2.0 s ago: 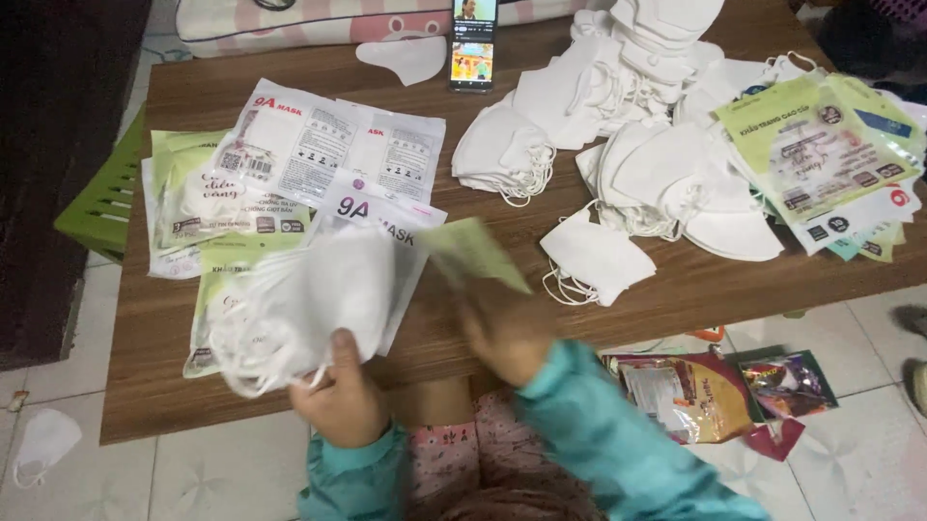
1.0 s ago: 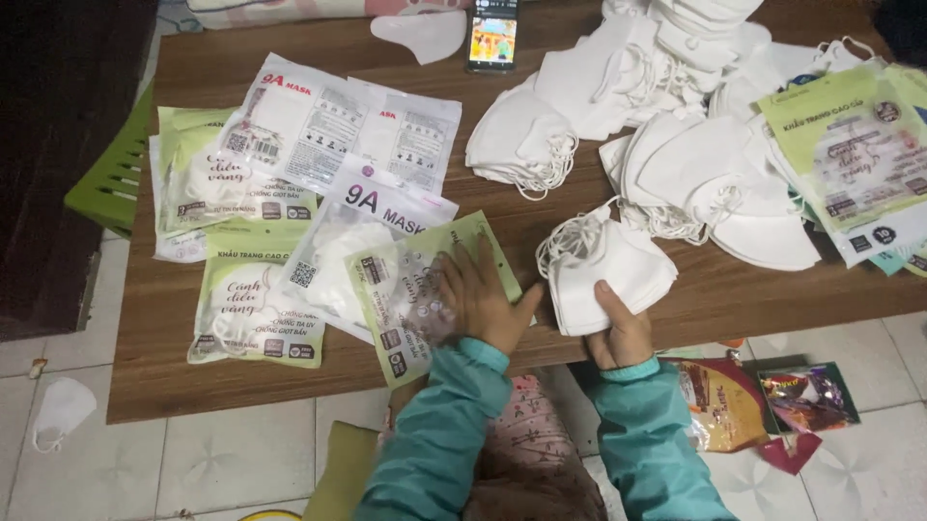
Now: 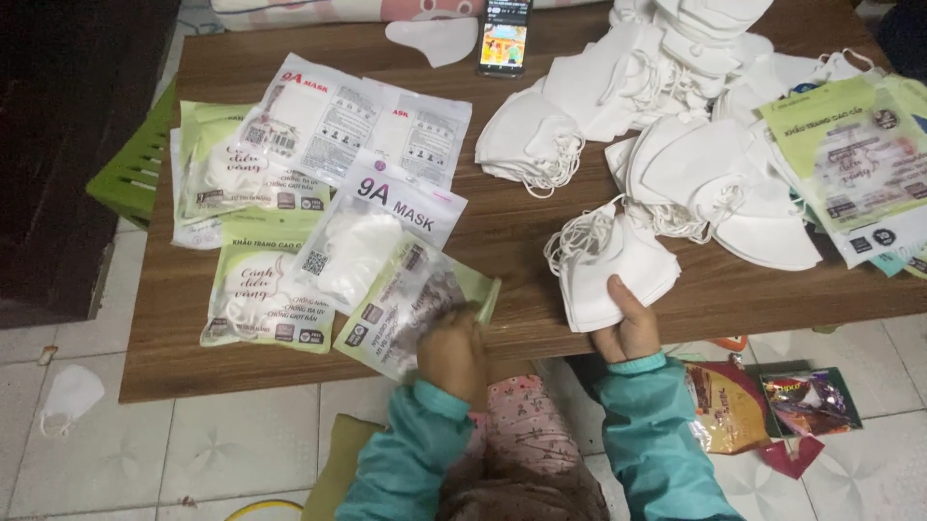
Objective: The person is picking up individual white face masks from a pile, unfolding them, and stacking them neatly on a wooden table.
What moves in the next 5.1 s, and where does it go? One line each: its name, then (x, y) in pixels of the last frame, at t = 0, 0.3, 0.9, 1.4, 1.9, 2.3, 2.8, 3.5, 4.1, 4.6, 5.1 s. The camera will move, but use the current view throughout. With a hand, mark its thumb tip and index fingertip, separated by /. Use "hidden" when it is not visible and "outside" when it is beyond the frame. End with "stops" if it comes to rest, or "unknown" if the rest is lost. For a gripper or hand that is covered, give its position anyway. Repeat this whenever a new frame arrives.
green plastic mask pouch: (416, 311) (432, 318) (428, 319) (438, 316) (436, 324) (416, 322) (474, 338) (414, 296) (328, 197) stops
bundle of white masks: (611, 269) (594, 299) (507, 324) (505, 333) (459, 331) (431, 327) (466, 340) (412, 311) (329, 207) stops
stack of white masks: hidden hidden hidden hidden hidden hidden hidden hidden (619, 247) (614, 244) (555, 291)
left hand: (477, 324)/(478, 314) (479, 304)/(483, 294) (495, 314)/(487, 287) (475, 313)/(481, 280) (507, 341)/(522, 293) (501, 360)/(507, 304) (560, 417)/(564, 360) (383, 354)/(376, 355) (441, 304)/(432, 260) (490, 335)/(494, 317) (518, 281)/(528, 265)
right hand: (613, 283)/(618, 256) (604, 302)/(590, 280) (522, 328)/(515, 301) (515, 342)/(514, 302) (497, 346)/(503, 320) (485, 349)/(479, 352) (509, 344)/(501, 338) (551, 334)/(534, 317) (600, 293)/(610, 262) (642, 268)/(641, 254) (573, 308)/(563, 290)

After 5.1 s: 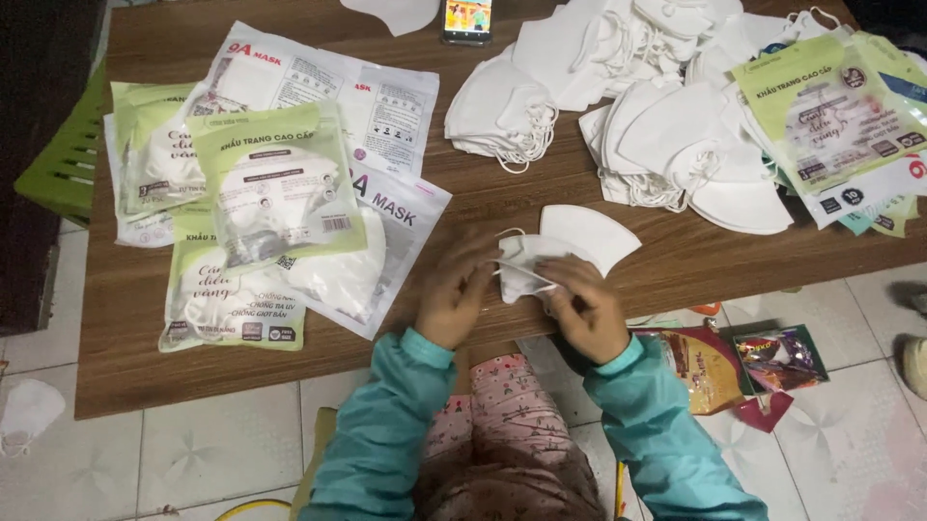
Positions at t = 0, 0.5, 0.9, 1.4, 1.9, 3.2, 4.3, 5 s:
stack of white masks: (527, 272) (467, 291) (492, 301) (476, 299) (499, 311) stops
white face mask: (533, 260) (533, 260) (552, 260) (527, 305) (500, 310) (498, 305) hidden hidden
white face mask: (594, 236) (594, 236) (594, 236) (594, 236) (594, 236) (591, 237) (497, 307) (496, 306)
left hand: (488, 264)/(498, 248) (416, 279)/(424, 255) (452, 281)/(458, 267) (452, 278)/(466, 269) (456, 281)/(474, 279) (452, 279)/(468, 270) (461, 280)/(472, 272) (460, 279)/(470, 269)
right hand: (546, 288)/(536, 271) (564, 268)/(574, 247) (580, 260)/(583, 238) (551, 282)/(553, 270) (518, 287)/(519, 278) (631, 225)/(638, 220) (541, 279)/(538, 266) (607, 240)/(616, 229)

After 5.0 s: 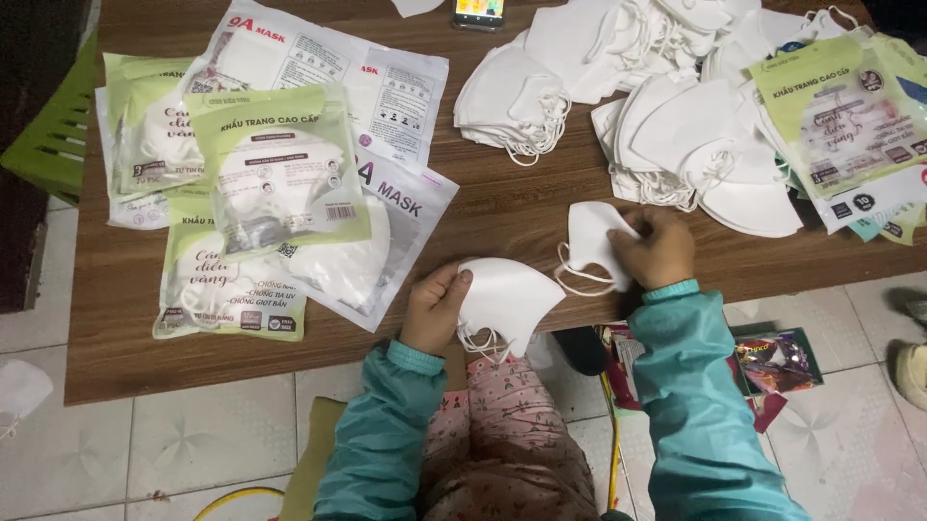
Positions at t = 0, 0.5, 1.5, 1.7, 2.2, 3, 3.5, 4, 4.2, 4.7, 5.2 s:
white face mask: (601, 240) (547, 283) (503, 301) (504, 300) (506, 299) (506, 295) (500, 287) hidden hidden hidden hidden
white face mask: hidden hidden hidden (691, 125) (691, 125) (686, 128) (597, 216) (519, 295) (507, 292) (511, 294) (515, 295)
small stack of white masks: hidden hidden hidden hidden hidden hidden hidden hidden (657, 132) (657, 132) (650, 153)
left hand: (467, 272)/(476, 261) (463, 268)/(473, 259) (468, 283)/(484, 271) (481, 285)/(482, 261) (484, 288)/(488, 269) (477, 288)/(485, 266) (466, 267)/(475, 256) (473, 274)/(486, 292) (468, 268)/(480, 288) (475, 279)/(482, 287) (473, 272)/(486, 280)
right hand: (614, 237)/(624, 226) (556, 277)/(561, 248) (528, 266)/(540, 242) (597, 211)/(610, 193) (637, 185)/(654, 145) (715, 128)/(733, 92) (643, 200)/(650, 225) (544, 286)/(547, 290) (597, 240)/(608, 240) (652, 154)/(693, 101) (644, 164)/(687, 131)

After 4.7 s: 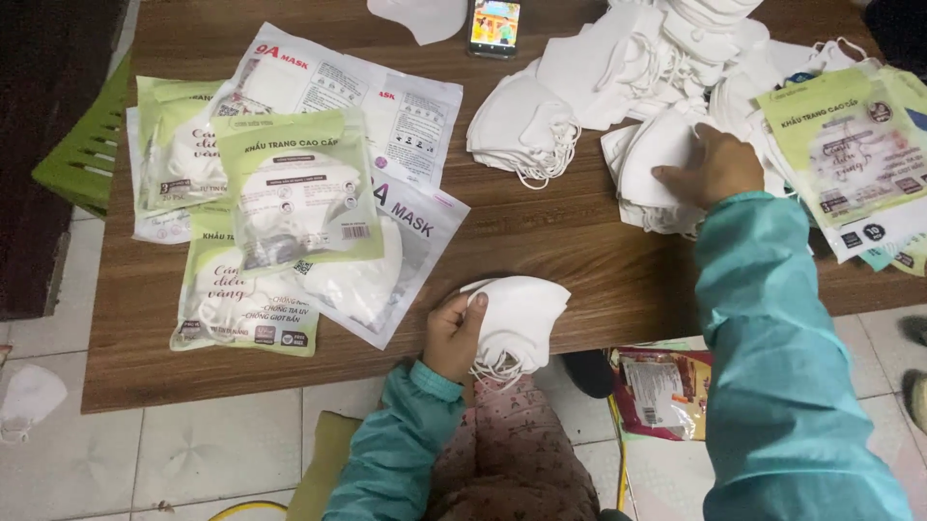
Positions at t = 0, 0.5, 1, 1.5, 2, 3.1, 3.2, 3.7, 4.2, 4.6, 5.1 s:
stack of white masks: (516, 320) (518, 320) (515, 320) (516, 323) (515, 323) (497, 340) (521, 354) (525, 369) stops
small stack of white masks: (663, 159) (658, 181) (603, 274) (594, 281) (609, 285) stops
white face mask: hidden hidden hidden hidden (595, 261) (551, 349) (537, 356) (532, 367) (525, 362) stops
left hand: (483, 301)/(490, 308) (481, 293)/(494, 302) (481, 295)/(494, 304) (480, 296)/(492, 309) (479, 299)/(491, 305) (479, 312)/(493, 318) (476, 323)/(495, 328) (480, 343)/(502, 344) (484, 344)/(501, 341) (469, 343)/(490, 342) (473, 343)/(492, 345)
right hand: (660, 181)/(701, 130) (652, 190)/(696, 159) (600, 265)/(643, 246) (585, 292)/(584, 232) (596, 276)/(614, 233) (571, 317)/(573, 299) (561, 328)/(561, 313) (556, 335)/(561, 319) (579, 310)/(581, 305) (594, 283)/(595, 245) (593, 278)/(597, 254)

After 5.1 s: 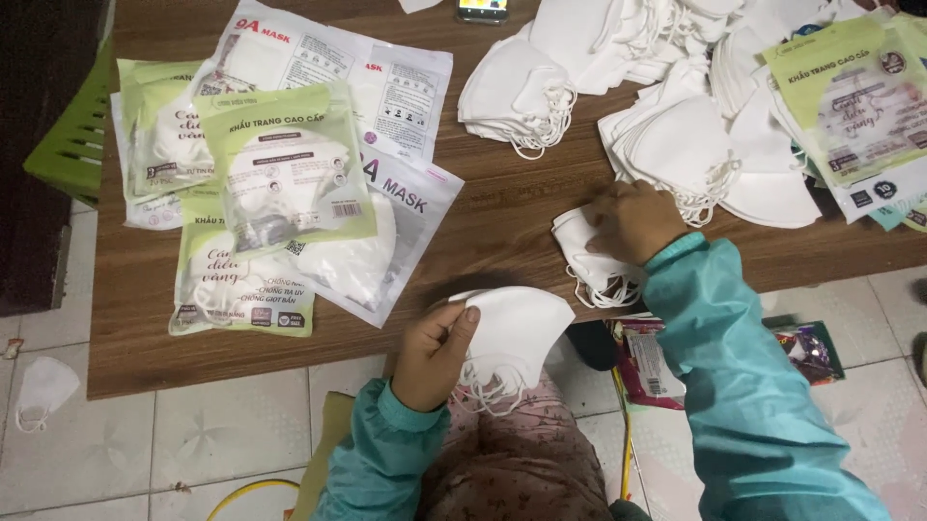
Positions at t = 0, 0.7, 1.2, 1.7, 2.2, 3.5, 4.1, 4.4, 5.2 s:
white face mask: hidden hidden hidden hidden (593, 242) (530, 344) (528, 349) (521, 347) (512, 336)
left hand: (468, 311)/(488, 313) (471, 320)/(489, 316) (469, 319)/(490, 316) (470, 320)/(486, 317) (471, 319)/(489, 315) (468, 313)/(488, 312) (483, 327)/(496, 315) (480, 326)/(493, 315) (469, 325)/(479, 314)
right hand: (592, 246)/(596, 222) (591, 243)/(593, 201) (592, 241)/(598, 204) (593, 241)/(601, 206) (590, 239)/(602, 197) (524, 316)/(521, 312) (517, 318)/(515, 315) (518, 325)/(515, 314) (597, 236)/(599, 206)

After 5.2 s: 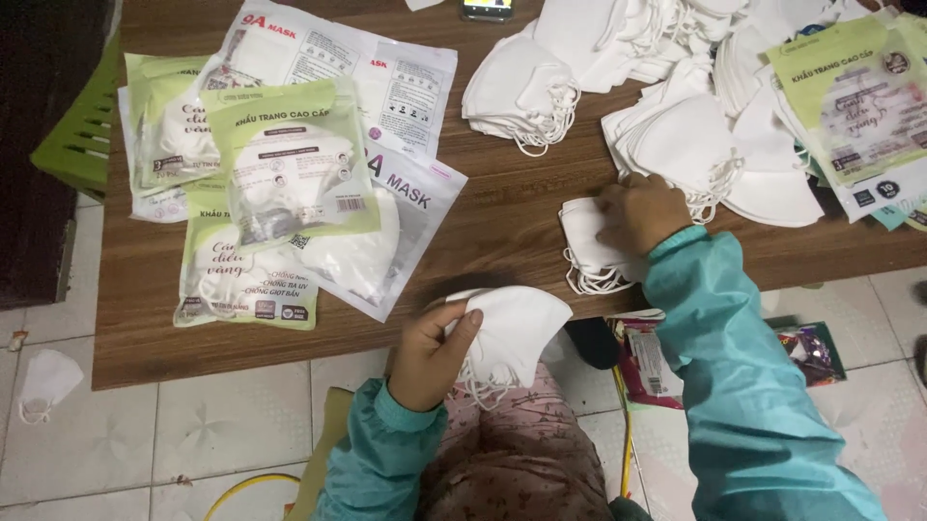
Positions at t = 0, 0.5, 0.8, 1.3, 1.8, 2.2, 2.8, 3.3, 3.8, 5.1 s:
white face mask: (517, 331) (509, 326) (500, 323) hidden hidden hidden hidden hidden hidden hidden
white face mask: (600, 234) (609, 232) (574, 334) (537, 340) (534, 342) (517, 325) (519, 327) (510, 319) hidden hidden
white face mask: hidden hidden hidden (606, 231) (606, 231) (606, 231) (606, 231) (606, 237) (526, 340) (519, 330)
left hand: (474, 320)/(485, 309) (468, 316)/(479, 305) (478, 308)/(487, 297) (477, 311)/(495, 307) (493, 327)/(501, 313) (468, 312)/(479, 303) stops
right hand: (603, 235)/(605, 205) (616, 232)/(619, 198) (575, 302)/(564, 286) (531, 311)/(528, 307) (530, 314)/(526, 309) (582, 247)/(579, 229) (603, 232)/(605, 196) (612, 239)/(617, 221) (524, 322)/(524, 324) (597, 228)/(618, 192)

